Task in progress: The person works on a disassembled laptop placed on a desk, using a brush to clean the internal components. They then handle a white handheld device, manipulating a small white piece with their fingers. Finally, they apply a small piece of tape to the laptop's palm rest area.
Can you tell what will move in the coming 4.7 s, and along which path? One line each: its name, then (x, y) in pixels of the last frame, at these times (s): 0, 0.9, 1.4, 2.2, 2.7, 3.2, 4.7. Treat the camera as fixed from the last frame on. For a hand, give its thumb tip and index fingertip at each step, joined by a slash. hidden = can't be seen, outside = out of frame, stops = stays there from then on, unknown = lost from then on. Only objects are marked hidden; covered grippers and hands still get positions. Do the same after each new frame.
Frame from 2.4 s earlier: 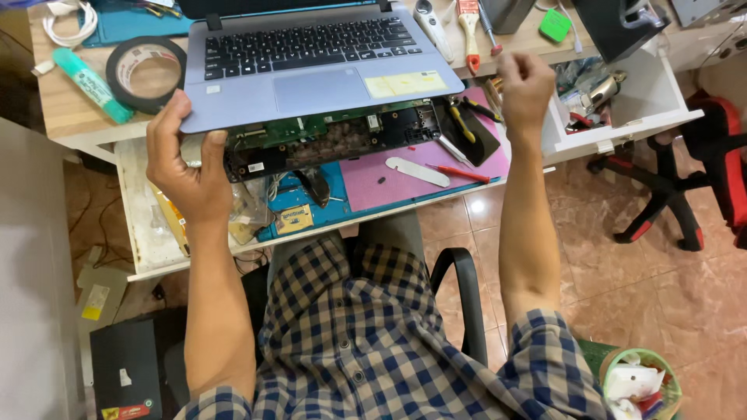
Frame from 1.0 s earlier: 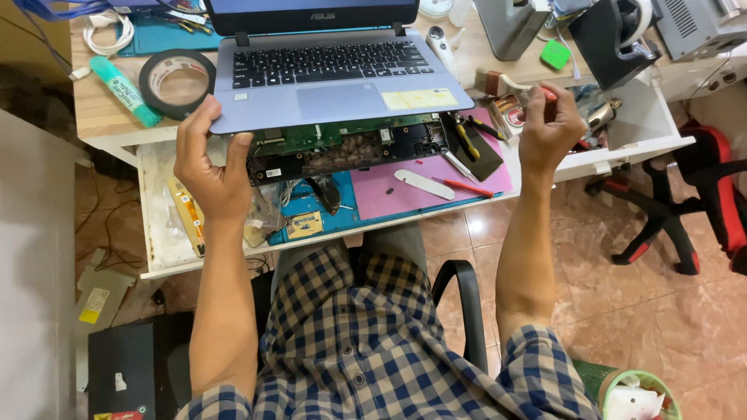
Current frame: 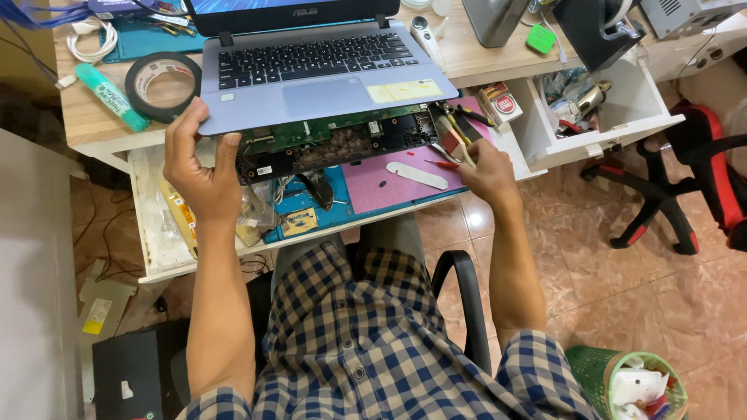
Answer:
paintbrush with red-tipped handle: (461, 152) (442, 125) (441, 124) (449, 126) (463, 125) (475, 136) (411, 184)
right hand: (461, 167)/(465, 155) (442, 145)/(452, 138) (443, 139)/(446, 134) (447, 141)/(449, 139) (450, 137)/(446, 131) (459, 139)/(454, 129) (415, 180)/(415, 172)

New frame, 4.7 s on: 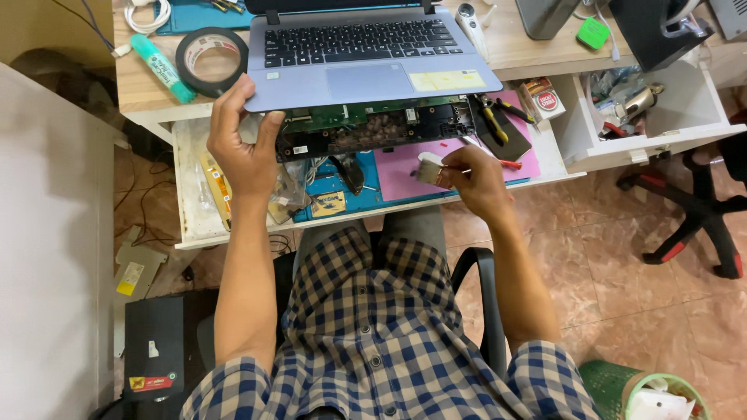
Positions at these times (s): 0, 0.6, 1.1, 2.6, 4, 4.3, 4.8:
silver-blue ASUS laptop: (366, 49) (368, 50) (367, 49) (367, 47) (361, 31) stops
paintbrush with red-tipped handle: (441, 175) (439, 178) (437, 183) (450, 187) (396, 91) (377, 79) (386, 80)
right hand: (447, 171)/(447, 163) (447, 180)/(426, 163) (430, 177)/(427, 167) (495, 128)/(492, 118) (367, 112)/(378, 65) (341, 93)/(359, 54) (350, 92)/(366, 56)

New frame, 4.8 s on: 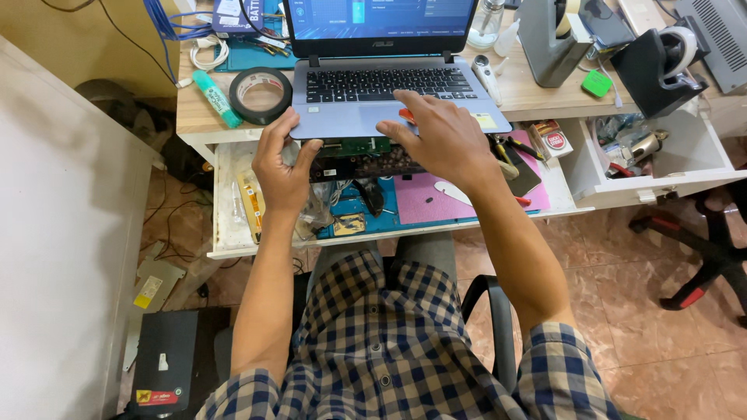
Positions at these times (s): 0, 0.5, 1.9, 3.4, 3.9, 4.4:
paintbrush with red-tipped handle: (410, 117) (459, 94) (421, 120) (472, 152) (465, 182) (385, 183)
right hand: (380, 125)/(395, 96) (425, 89)/(431, 74) (385, 150)/(397, 108) (443, 146)/(431, 141) (453, 194)/(453, 185) (376, 188)/(376, 185)

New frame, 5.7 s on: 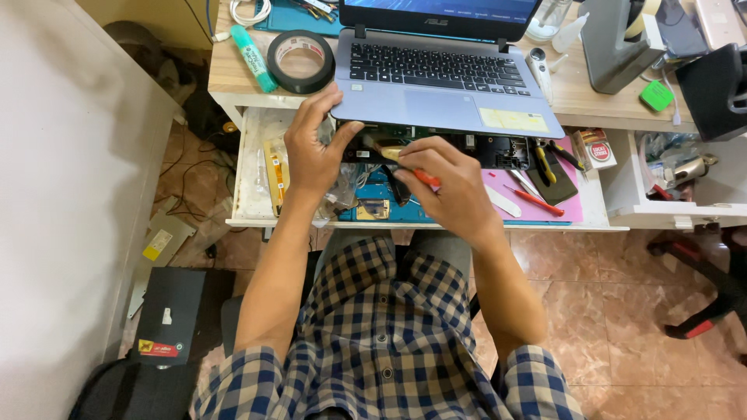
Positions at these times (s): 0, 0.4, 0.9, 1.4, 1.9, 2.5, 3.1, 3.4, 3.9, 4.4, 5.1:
paintbrush with red-tipped handle: (403, 160) (374, 187) (370, 195) (515, 195) (559, 176) (554, 188) (456, 190) (391, 194) (372, 204) (479, 233) (483, 194)
right hand: (399, 167)/(398, 163) (374, 195)/(373, 193) (375, 202)/(372, 199) (518, 203)/(521, 204) (554, 178)/(555, 178) (559, 191)/(559, 196) (450, 189)/(453, 192) (387, 194)/(389, 196) (372, 209)/(372, 205) (490, 237)/(490, 234) (480, 220)/(484, 205)

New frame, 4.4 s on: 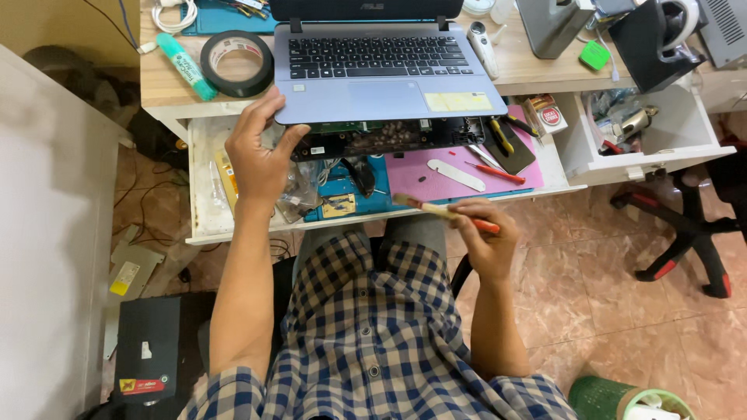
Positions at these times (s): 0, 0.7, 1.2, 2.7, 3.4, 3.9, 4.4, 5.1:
paintbrush with red-tipped handle: (445, 212) (445, 174) (443, 179) stops
right hand: (454, 215)/(454, 212) (445, 200)/(446, 185) (450, 200)/(449, 192) (537, 210)/(533, 204) (491, 194)/(488, 188) (543, 53)/(534, 45) (443, 19)/(455, 31) (449, 20)/(453, 42)

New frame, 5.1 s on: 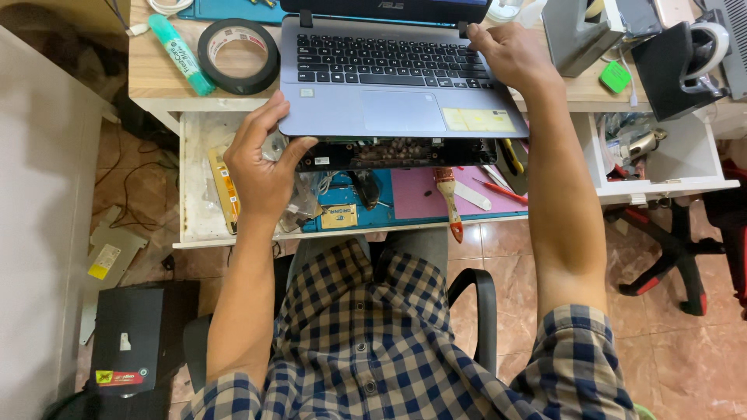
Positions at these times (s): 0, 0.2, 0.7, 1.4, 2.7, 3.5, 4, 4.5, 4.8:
silver-blue ASUS laptop: (396, 66) (398, 66) (397, 64) (404, 68) (408, 50) (407, 72) (405, 66) (407, 58) (405, 60)
left hand: (313, 136)/(288, 104) (314, 136)/(289, 106) (313, 133)/(287, 105) (310, 124)/(283, 97) (311, 116)/(282, 89) (310, 124)/(285, 94) (307, 122)/(283, 92) stops
right hand: (471, 27)/(472, 50) (474, 25)/(476, 48) (508, 25)/(491, 47) (514, 111)/(507, 111) (439, 116)/(465, 119) (443, 215)/(445, 205) (475, 148)/(479, 126) (467, 88)/(456, 61) (467, 90)/(465, 62)

